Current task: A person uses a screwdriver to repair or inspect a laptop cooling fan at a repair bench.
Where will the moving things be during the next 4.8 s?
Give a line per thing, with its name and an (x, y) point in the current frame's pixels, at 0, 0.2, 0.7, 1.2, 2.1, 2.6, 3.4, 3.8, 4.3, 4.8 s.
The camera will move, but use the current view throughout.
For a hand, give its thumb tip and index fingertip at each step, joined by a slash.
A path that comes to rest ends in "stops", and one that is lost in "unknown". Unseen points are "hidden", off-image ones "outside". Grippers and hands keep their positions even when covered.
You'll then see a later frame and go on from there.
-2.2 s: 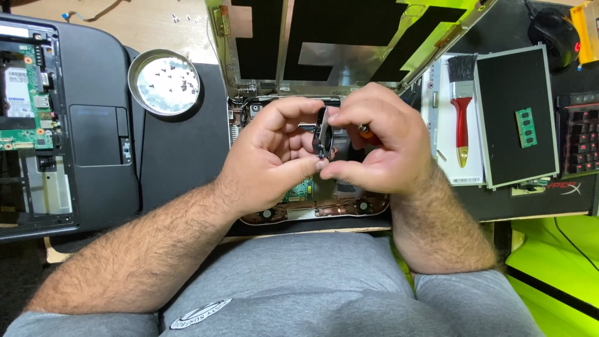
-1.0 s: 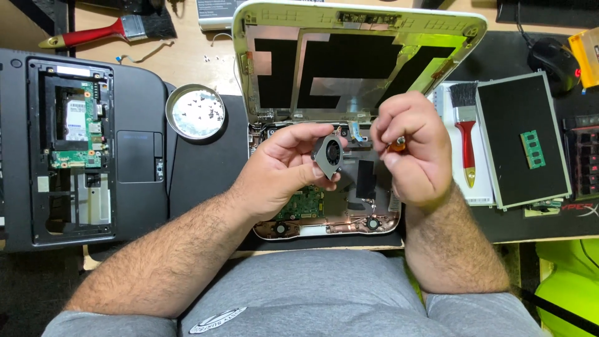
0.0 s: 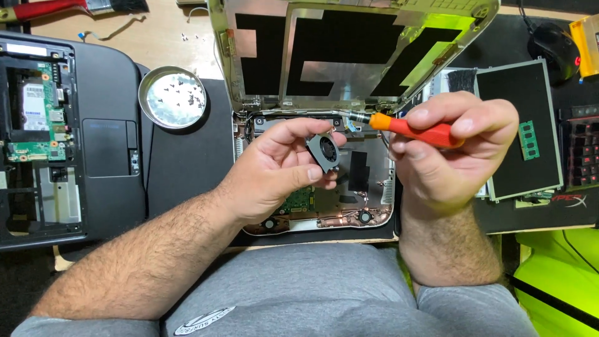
small laptop cooling fan: (324, 151) (326, 160) (330, 165) (330, 167) (330, 168) (329, 167) (326, 163) (326, 164) (325, 162) (322, 159)
red and orange screwdriver: (402, 126) (415, 154) (398, 164) (393, 165) (390, 167) (389, 173) (385, 171) (384, 168) (381, 163) (382, 158)
left hand: (321, 172)/(328, 127) (319, 171)/(332, 139) (321, 176)/(336, 143) (323, 177)/(336, 145) (326, 177)/(336, 147) (327, 175)/(335, 148) (324, 172)/(332, 144) (325, 171)/(332, 145) (325, 170)/(331, 141) (321, 168)/(327, 136)
right hand: (411, 143)/(460, 130) (446, 160)/(492, 115) (415, 178)/(463, 134) (410, 178)/(454, 137) (400, 184)/(451, 143) (382, 192)/(455, 166) (402, 186)/(452, 150) (382, 190)/(449, 149) (383, 173)/(446, 133) (387, 165)/(446, 130)

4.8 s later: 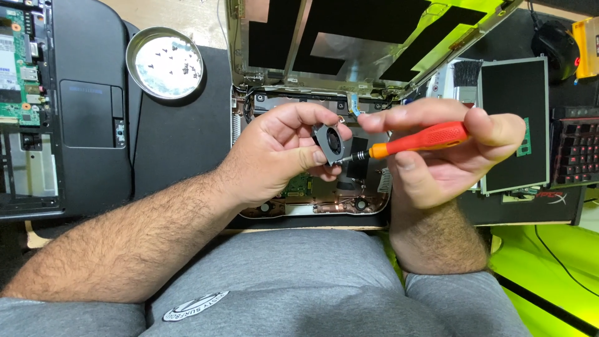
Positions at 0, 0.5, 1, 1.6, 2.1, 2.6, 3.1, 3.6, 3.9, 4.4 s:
small laptop cooling fan: (329, 143) (325, 134) (326, 137) (326, 150) (330, 148) (323, 119) (289, 102) (298, 118) stops
red and orange screwdriver: (400, 145) (400, 145) (401, 144) (360, 135) (363, 143) (385, 141) (380, 121) (337, 144) (354, 142) (348, 143)
left hand: (329, 153)/(336, 119) (324, 142)/(330, 113) (325, 145)/(333, 114) (322, 134)/(339, 137) (326, 153)/(339, 117) (318, 137)/(329, 99) (296, 119)/(303, 66) (306, 132)/(317, 75) (305, 123)/(315, 81) (308, 125)/(319, 81)
right hand: (402, 153)/(475, 118) (393, 166)/(473, 125) (407, 148)/(456, 123) (325, 189)/(333, 114) (316, 174)/(336, 122) (392, 175)/(386, 142) (372, 133)/(393, 125) (329, 150)/(334, 129) (343, 146)/(351, 126) (337, 148)/(346, 131)

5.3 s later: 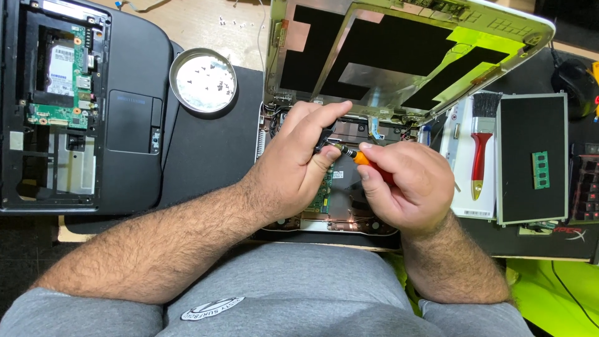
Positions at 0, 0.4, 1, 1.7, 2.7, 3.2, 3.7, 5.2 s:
small laptop cooling fan: (325, 137) (325, 138) (328, 141) (334, 145) (335, 147) hidden hidden (357, 160)
red and orange screwdriver: (370, 163) (369, 163) (370, 165) (358, 166) (360, 167) (357, 175) (358, 174) (392, 160)
left hand: (336, 146)/(344, 103) (337, 146)/(344, 104) (339, 150)/(345, 107) (341, 157)/(345, 110) (346, 159)/(346, 118) (349, 178)/(352, 125) (352, 169)/(361, 120) (338, 157)/(361, 146)
right hand: (363, 165)/(367, 147) (359, 165)/(365, 148) (353, 163)/(369, 155) (356, 165)/(352, 172) (353, 173)/(361, 167) (357, 173)/(352, 183) (360, 169)/(355, 182) (368, 184)/(376, 135)

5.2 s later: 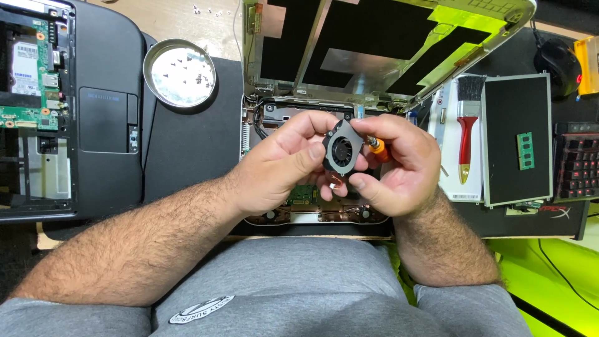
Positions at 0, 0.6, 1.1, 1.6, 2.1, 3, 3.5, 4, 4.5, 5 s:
small laptop cooling fan: (342, 150) (342, 153) (342, 161) (321, 135) (312, 138) (310, 140) (311, 140) (311, 143) (313, 141) (315, 145)
red and orange screwdriver: (377, 148) (381, 148) (382, 147) (367, 150) (357, 151) (354, 152) (354, 154) (353, 156) (351, 157) (350, 160)
left hand: (322, 147)/(345, 135) (322, 150)/(345, 137) (334, 174)/(348, 149) (320, 160)/(325, 128) (327, 152)/(320, 126) (328, 151)/(318, 127) (328, 152)/(319, 126) (328, 153)/(319, 124) (330, 154)/(333, 108) (331, 160)/(336, 114)
right hand: (355, 174)/(361, 124) (352, 172)/(364, 129) (358, 157)/(363, 136) (352, 153)/(360, 140) (343, 153)/(356, 145) (344, 154)/(355, 147) (342, 156)/(352, 149) (343, 157)/(353, 151) (343, 159)/(346, 148) (338, 162)/(352, 159)

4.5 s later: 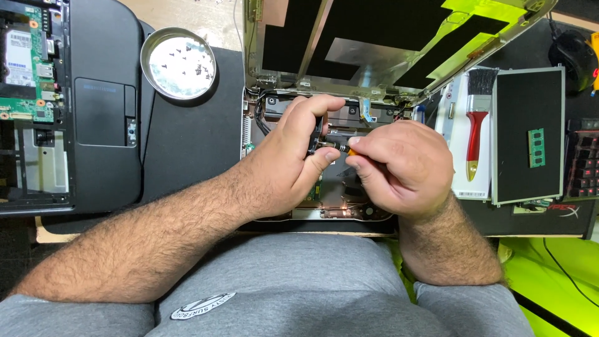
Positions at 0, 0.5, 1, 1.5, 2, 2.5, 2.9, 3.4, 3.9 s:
small laptop cooling fan: (316, 136) (319, 140) (325, 143) (327, 150) (331, 158) (352, 162) (346, 174) (347, 170) (342, 158)
red and orange screwdriver: (356, 153) (355, 156) (355, 159) (353, 169) (380, 150) (392, 147) (385, 157) (383, 149) (382, 147)
left hand: (334, 150)/(338, 102) (335, 156)/(341, 107) (319, 158)/(339, 117) (318, 156)/(346, 127) (326, 185)/(360, 118) (339, 176)/(359, 157) (341, 173)/(351, 166) (339, 167)/(353, 162) (334, 175)/(349, 157)
right hand: (348, 155)/(352, 144) (343, 158)/(358, 155) (345, 167)/(356, 159) (350, 172)/(352, 169) (352, 165)/(354, 131) (368, 157)/(372, 157) (360, 170)/(365, 165) (359, 162)/(365, 157) (356, 154)/(364, 151)

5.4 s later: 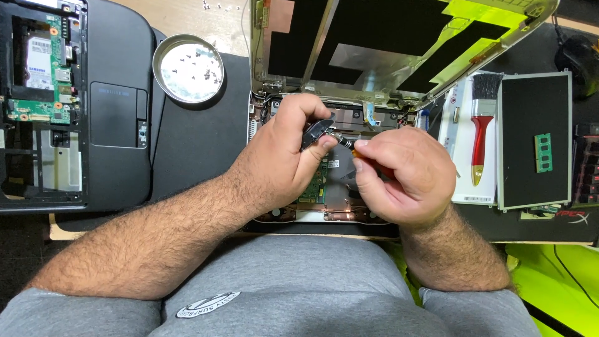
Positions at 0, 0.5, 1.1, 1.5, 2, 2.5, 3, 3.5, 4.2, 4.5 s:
small laptop cooling fan: (316, 131) (316, 131) (320, 128) (323, 132) (326, 133) (328, 134) (332, 138) (336, 161) (351, 165) (353, 161)
red and orange screwdriver: (362, 154) (362, 155) (358, 156) (355, 159) (357, 160) (353, 160) (353, 167) (381, 155) (398, 155) (401, 152)
left hand: (330, 139)/(323, 113) (331, 140)/(321, 115) (326, 136)/(331, 108) (329, 141)/(331, 113) (326, 140)/(329, 117) (307, 144)/(333, 116) (314, 137)/(339, 115) (325, 155)/(353, 157) (346, 166)/(364, 160) (346, 162)/(363, 159)
right hand: (356, 153)/(360, 145) (356, 155)/(360, 144) (352, 157)/(354, 143) (346, 159)/(350, 146) (347, 163)/(347, 144) (350, 162)/(342, 157) (351, 165)/(341, 167) (352, 158)/(357, 151) (369, 157)/(374, 155) (370, 153)/(375, 153)

